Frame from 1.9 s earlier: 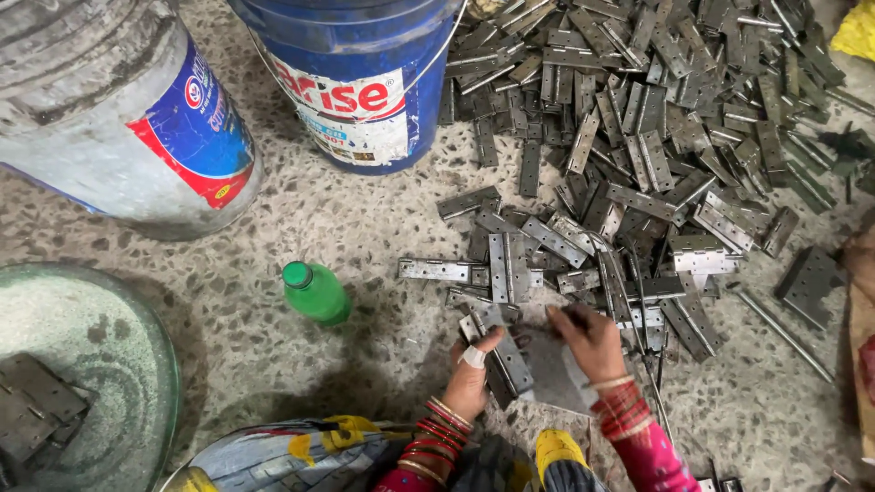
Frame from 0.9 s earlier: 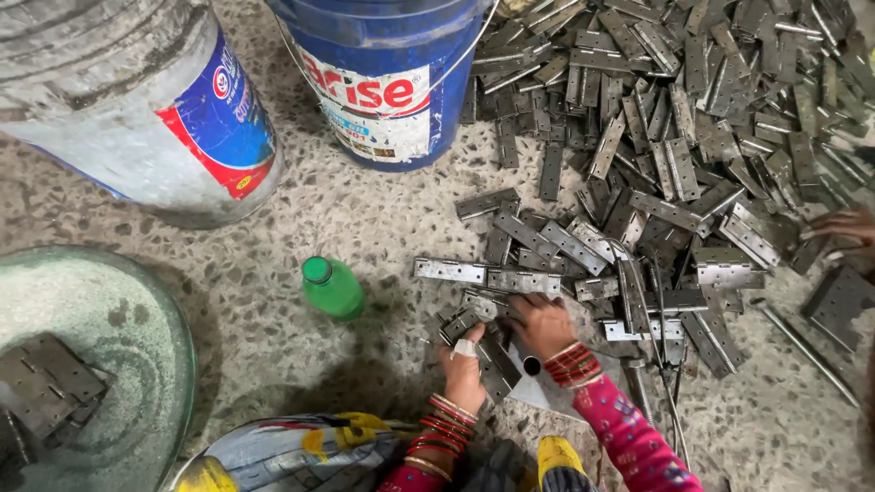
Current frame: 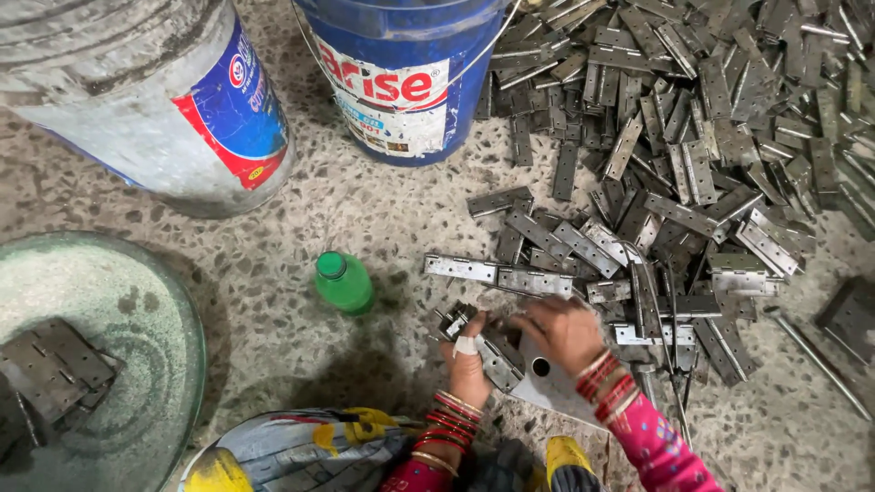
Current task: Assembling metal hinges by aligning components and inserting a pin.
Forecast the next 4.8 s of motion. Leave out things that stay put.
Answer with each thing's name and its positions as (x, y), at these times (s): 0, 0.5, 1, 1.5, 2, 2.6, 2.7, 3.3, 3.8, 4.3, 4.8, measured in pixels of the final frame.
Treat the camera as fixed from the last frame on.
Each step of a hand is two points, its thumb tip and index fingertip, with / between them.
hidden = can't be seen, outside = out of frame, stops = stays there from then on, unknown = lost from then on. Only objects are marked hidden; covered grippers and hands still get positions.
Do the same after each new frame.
bunch of metal hinges: (481, 348) (497, 351) (480, 348) (492, 350) (488, 343) (501, 342) (500, 341) (503, 345) (503, 345) (506, 346) (569, 317)
shiny metal hinge: (461, 269) (461, 269) (461, 269) (452, 267) (500, 283) (537, 328) (538, 314) hidden hidden hidden hidden
metal hinge: (535, 283) (524, 284) (515, 354) hidden hidden hidden hidden hidden hidden hidden hidden
left hand: (479, 318)/(476, 315) (490, 323)/(496, 321) (477, 320)/(477, 321) (486, 327)/(487, 328) (471, 313)/(475, 322) (497, 317)/(491, 312) (482, 312)/(493, 313) (496, 320)/(502, 314) (492, 314)/(495, 313) (508, 328)/(511, 323) (594, 340)/(575, 314)
right hand: (518, 322)/(525, 309) (548, 293)/(550, 280) (512, 363)/(511, 346) (475, 285)/(474, 261) (532, 296)/(532, 285) (572, 327)/(565, 323) (574, 332)/(571, 322) (538, 255)/(553, 236) (562, 245)/(567, 246) (532, 370)/(533, 340) (652, 440)/(665, 422)

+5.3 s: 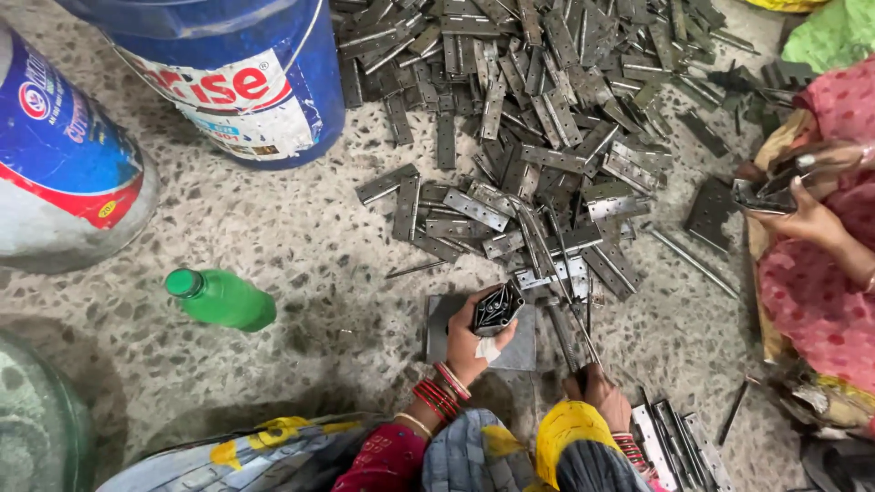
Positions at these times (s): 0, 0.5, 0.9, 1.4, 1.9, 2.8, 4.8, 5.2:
large steel bolt: (565, 342) (743, 333) (555, 326) (527, 342) (503, 342) (552, 313) (542, 351) (542, 351)
left hand: (514, 324)/(498, 289) (514, 334)/(501, 293) (513, 335)/(497, 295) (516, 338)/(501, 297) (517, 342)/(506, 296) (516, 336)/(505, 296) (297, 249)/(313, 235) (402, 299)/(405, 292)
right hand: (566, 383)/(584, 378) (680, 386)/(672, 351) (583, 391)/(589, 366) (551, 388)/(556, 370) (529, 391)/(537, 365) (564, 359)/(556, 352) (497, 372)/(500, 352) (530, 301)/(536, 287)

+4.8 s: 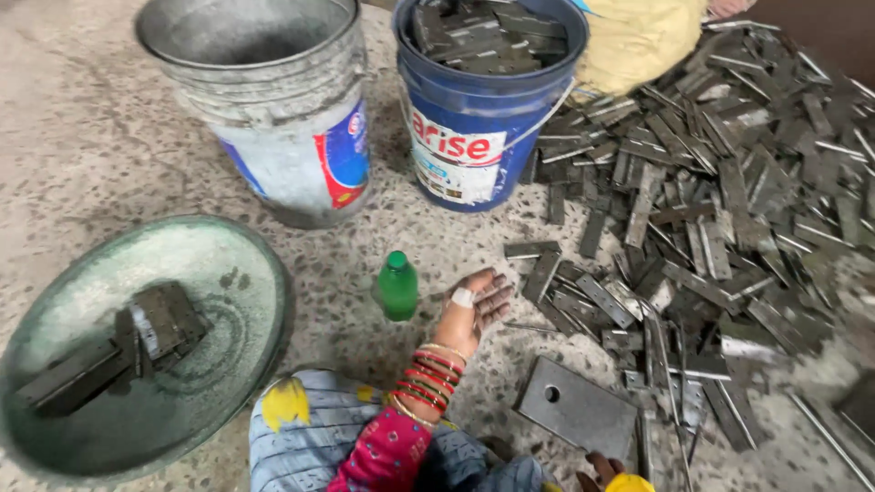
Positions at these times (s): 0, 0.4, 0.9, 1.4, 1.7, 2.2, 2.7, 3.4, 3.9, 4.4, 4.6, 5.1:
bunch of metal hinges: hidden hidden hidden (600, 398) (609, 402) (562, 394) (565, 386) (546, 389) (559, 402) (567, 395) (555, 400) (541, 397)
left hand: (482, 277)/(491, 272) (533, 351)/(536, 347) (559, 374)/(558, 370) (556, 370)/(554, 362) (568, 377)/(564, 369) (561, 381)/(569, 382) (562, 374)/(572, 372) (555, 367)/(546, 358) (572, 384)/(567, 377) (566, 370)/(581, 374) (565, 377)/(568, 375) (552, 373)/(553, 374)
right hand: (583, 474)/(592, 455) (651, 409)/(660, 397) (629, 363)/(622, 346) (614, 417)/(617, 373) (612, 423)/(616, 408) (634, 385)/(636, 361) (645, 379)/(657, 364) (627, 408)/(635, 403) (579, 409)/(582, 406) (592, 383)/(590, 374) (603, 340)/(619, 338) (600, 341)/(607, 329)

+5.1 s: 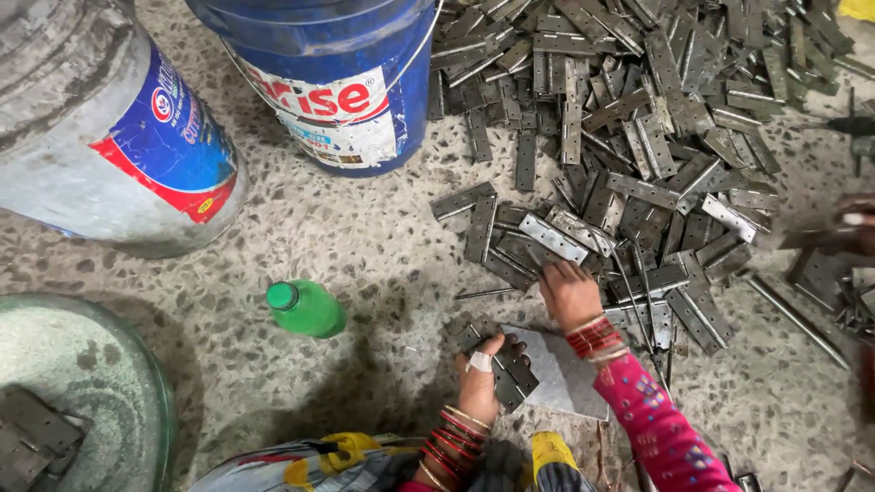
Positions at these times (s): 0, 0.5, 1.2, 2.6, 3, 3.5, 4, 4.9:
dark metal hinge: (481, 228) (481, 228) (481, 228) (481, 228) (482, 225) (496, 241) (503, 270) hidden
left hand: (500, 337)/(502, 335) (485, 332)/(476, 336) (504, 336)/(505, 333) (487, 329)/(484, 316) (495, 334)/(497, 327) (488, 331)/(486, 324) (479, 335)/(477, 328) (489, 332)/(486, 321)
right hand: (543, 279)/(547, 264) (559, 378)/(552, 351) (529, 271)/(540, 244) (523, 316)/(532, 317) (470, 243)/(504, 232) (513, 237)/(518, 230) (518, 294)/(529, 281) (548, 279)/(555, 271)

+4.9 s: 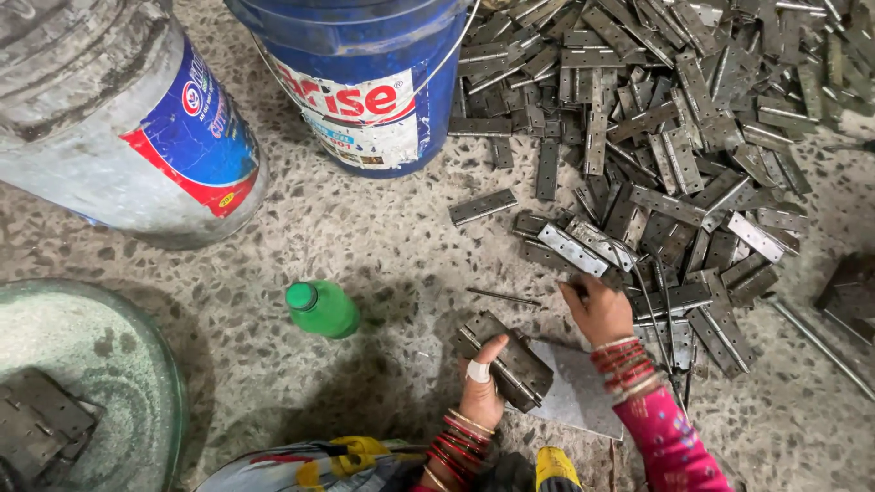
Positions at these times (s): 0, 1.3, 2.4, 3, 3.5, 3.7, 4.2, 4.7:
bunch of metal hinges: (506, 361) (508, 361) (518, 366) (579, 363) stops
large steel bolt: hidden hidden (644, 394) (628, 400) (712, 366) outside (734, 407) (641, 372)
left hand: (499, 343)/(496, 332) (505, 341)/(504, 334) (514, 349)/(515, 340) (598, 380)/(575, 336) (595, 377)/(573, 334) (597, 379)/(574, 335) stops
right hand: (560, 291)/(568, 283) (494, 232)/(497, 206) (538, 356)/(546, 348) (641, 437)/(654, 419) (718, 436)/(709, 425) (791, 487)/(814, 437) (716, 466)/(736, 434) (642, 443)/(661, 413)

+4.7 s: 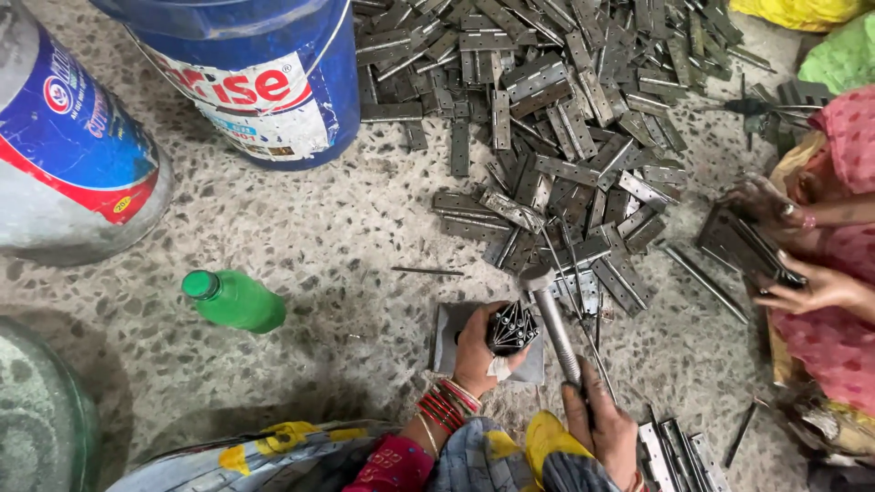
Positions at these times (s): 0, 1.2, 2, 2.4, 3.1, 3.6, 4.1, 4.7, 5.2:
bunch of metal hinges: (511, 329) (510, 327) (511, 328) (478, 310) (491, 340) (425, 298) outside hidden hidden
large steel bolt: (555, 328) (548, 326) (567, 344) (567, 352) (567, 364) stops
left hand: (528, 346)/(505, 307) (527, 345)/(507, 303) (530, 344)/(510, 305) (495, 314)/(482, 298) (506, 334)/(493, 323) (405, 278)/(415, 264) outside (426, 303)/(429, 296) (454, 320)/(447, 310)
right hand: (564, 395)/(579, 366) (574, 383)/(584, 357) (580, 384)/(585, 373) (563, 399)/(576, 381) (557, 356)/(529, 354) (709, 178)/(686, 156) (704, 212)/(678, 200) (586, 377)/(595, 349) (602, 385)/(619, 382)

